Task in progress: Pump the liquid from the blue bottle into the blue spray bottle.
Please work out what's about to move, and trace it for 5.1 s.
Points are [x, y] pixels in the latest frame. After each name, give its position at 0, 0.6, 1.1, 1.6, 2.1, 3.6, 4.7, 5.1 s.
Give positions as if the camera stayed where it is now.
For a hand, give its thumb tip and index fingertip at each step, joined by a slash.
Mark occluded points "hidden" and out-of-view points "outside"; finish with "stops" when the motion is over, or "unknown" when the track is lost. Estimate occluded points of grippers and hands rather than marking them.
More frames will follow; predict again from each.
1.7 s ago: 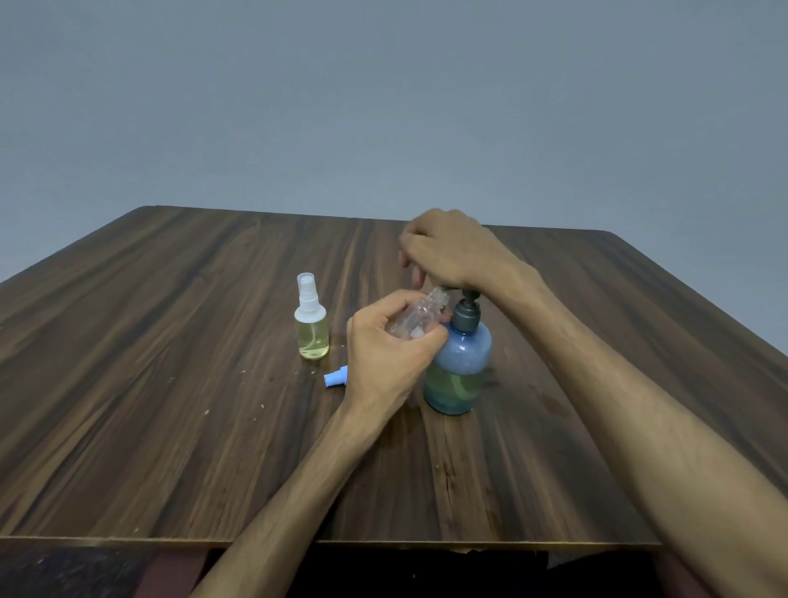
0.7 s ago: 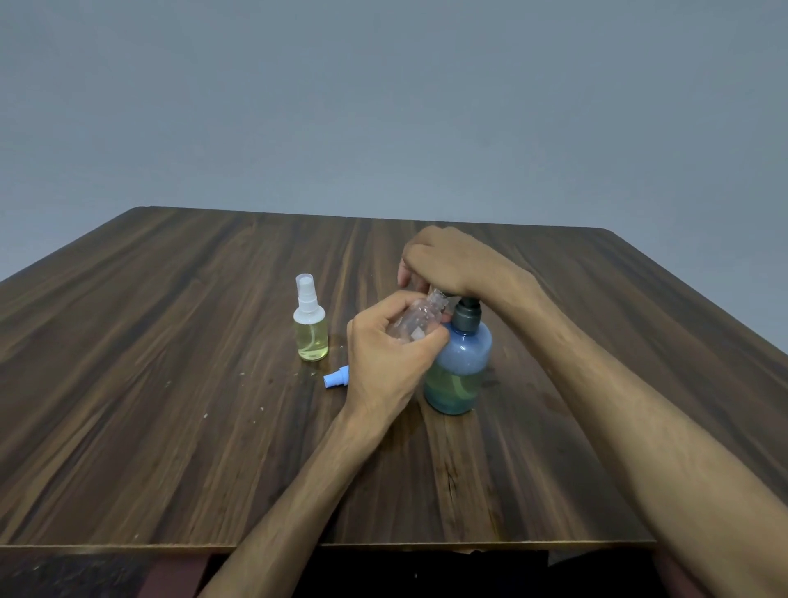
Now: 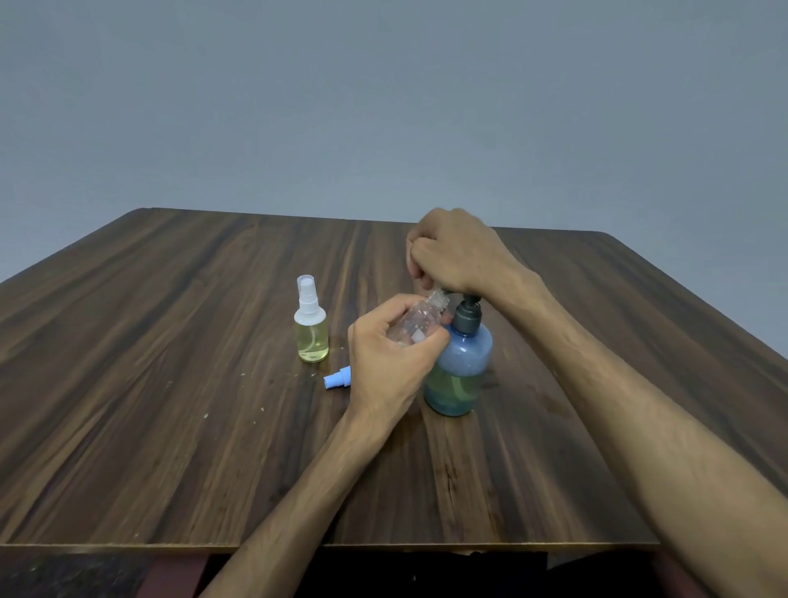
right hand: [427, 258]/[417, 280] [424, 256]/[420, 268] [426, 246]/[436, 250] [423, 255]/[433, 263] [424, 261]/[433, 269] [424, 244]/[427, 255] [422, 253]/[416, 271] [426, 252]/[432, 258]

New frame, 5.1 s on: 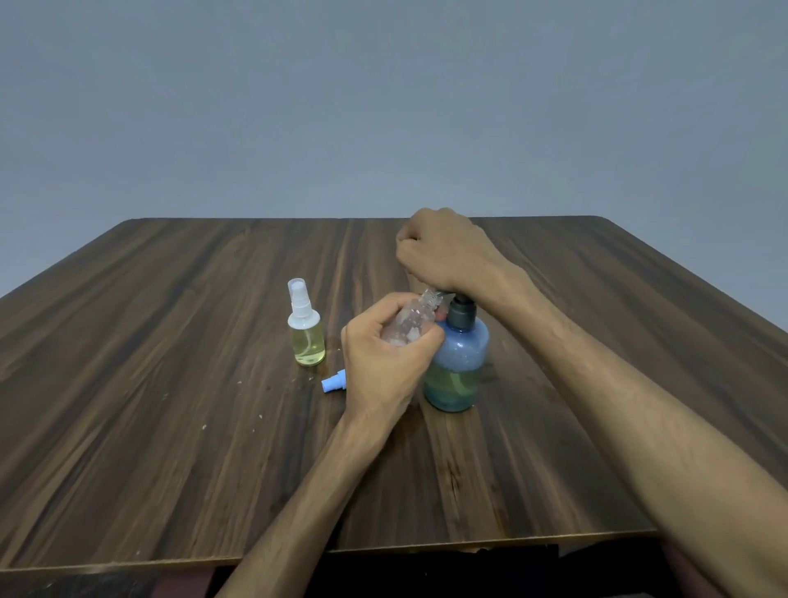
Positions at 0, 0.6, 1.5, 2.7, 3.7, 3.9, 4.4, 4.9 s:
right hand: [417, 249]/[422, 254] [421, 252]/[423, 257] [420, 253]/[428, 252] [424, 245]/[430, 242] [419, 237]/[427, 233] [424, 245]/[431, 241] [424, 250]/[433, 248] [423, 242]/[429, 241]

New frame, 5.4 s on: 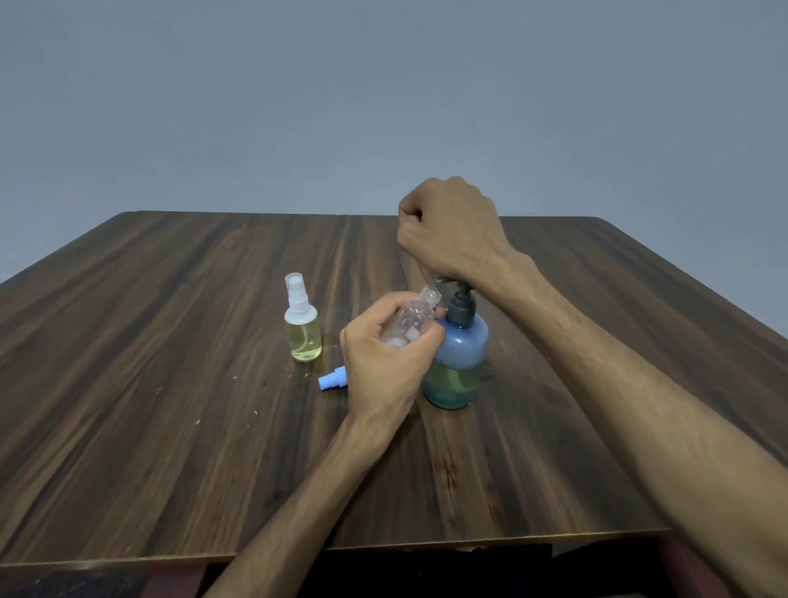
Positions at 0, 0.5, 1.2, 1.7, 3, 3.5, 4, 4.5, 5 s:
right hand: [426, 233]/[431, 229] [422, 240]/[429, 237] [427, 239]/[432, 236] [427, 232]/[432, 229] [441, 226]/[443, 231] [416, 246]/[417, 258] [403, 246]/[406, 269] [399, 242]/[407, 265] [410, 240]/[415, 262]

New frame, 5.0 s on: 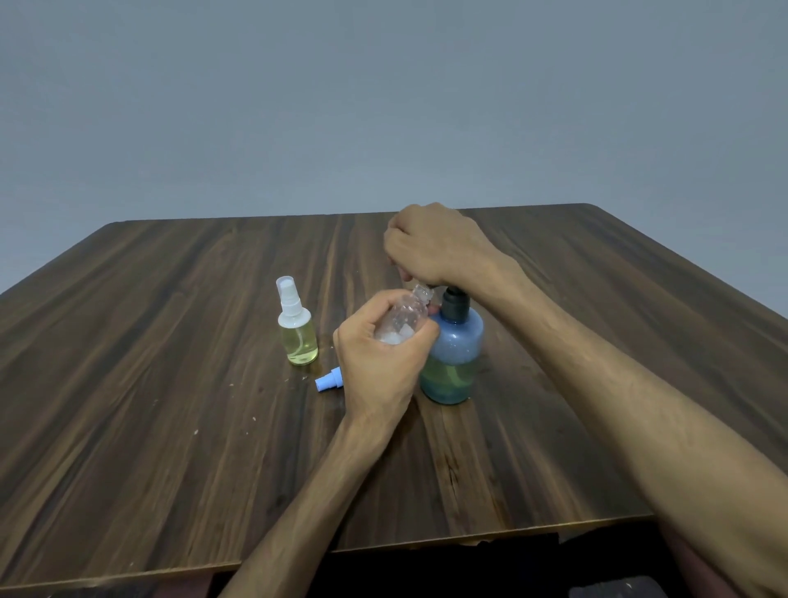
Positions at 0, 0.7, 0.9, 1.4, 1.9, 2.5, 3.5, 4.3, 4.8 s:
right hand: [400, 237]/[406, 259] [403, 228]/[408, 247] [401, 236]/[404, 251] [400, 238]/[405, 256] [399, 231]/[404, 246] [397, 224]/[401, 241] [398, 229]/[412, 248] [405, 227]/[417, 236] [403, 228]/[413, 244]

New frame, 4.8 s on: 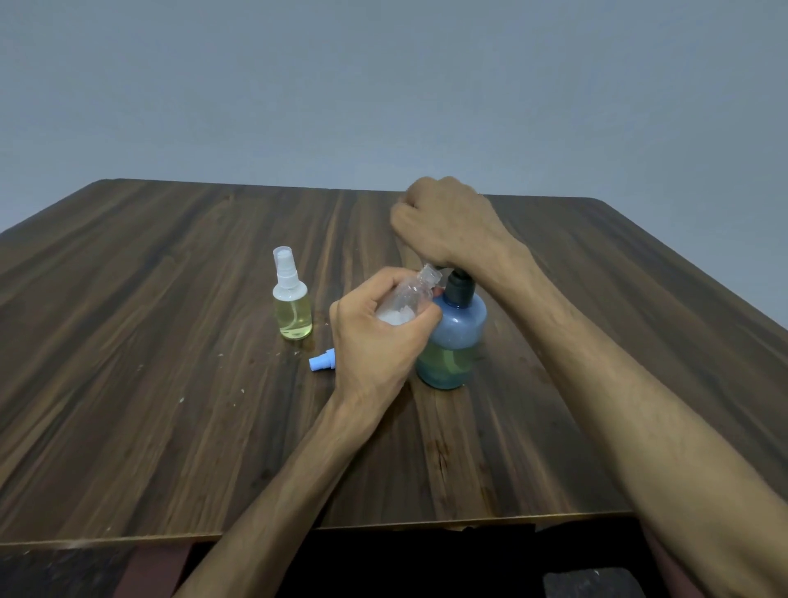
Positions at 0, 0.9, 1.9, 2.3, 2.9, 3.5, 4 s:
small clear plastic bottle: [408, 297] [407, 300] [378, 288] [381, 287] [397, 296] stops
blue pump dispenser bottle: [452, 337] [452, 337] [459, 326] [468, 304] [442, 345] stops
left hand: [420, 304]/[424, 288] [419, 307]/[423, 286] [396, 293]/[402, 280] [404, 290]/[407, 278] [413, 302]/[422, 286] [410, 307]/[414, 286] [410, 309]/[416, 292]
right hand: [410, 206]/[420, 224] [417, 203]/[428, 216] [455, 270]/[455, 293] [462, 249]/[453, 270] [461, 178]/[435, 183] [390, 202]/[386, 241] [390, 200]/[387, 246]

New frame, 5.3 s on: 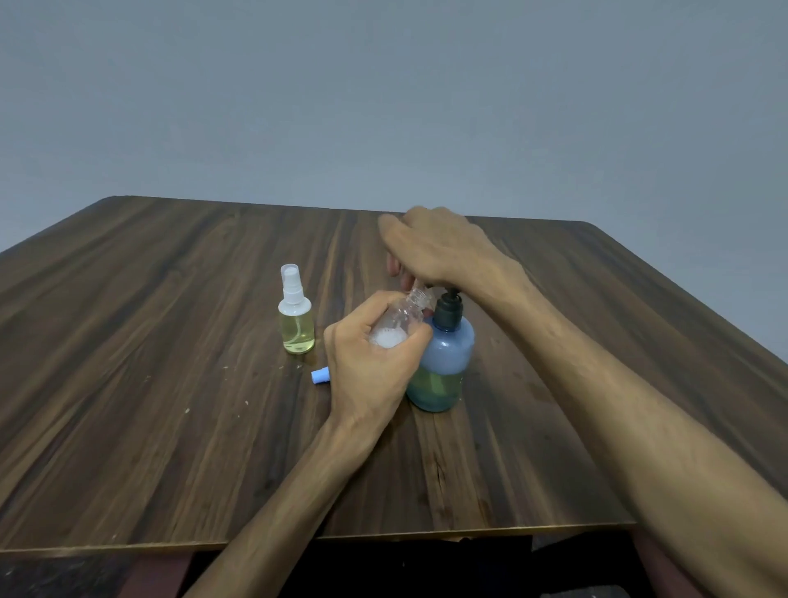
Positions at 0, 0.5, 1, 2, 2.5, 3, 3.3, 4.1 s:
right hand: [388, 223]/[390, 268] [396, 226]/[392, 267] [394, 226]/[395, 263] [400, 222]/[400, 258] [397, 227]/[399, 259] [393, 240]/[393, 273] [399, 225]/[404, 259] [406, 229]/[406, 253]

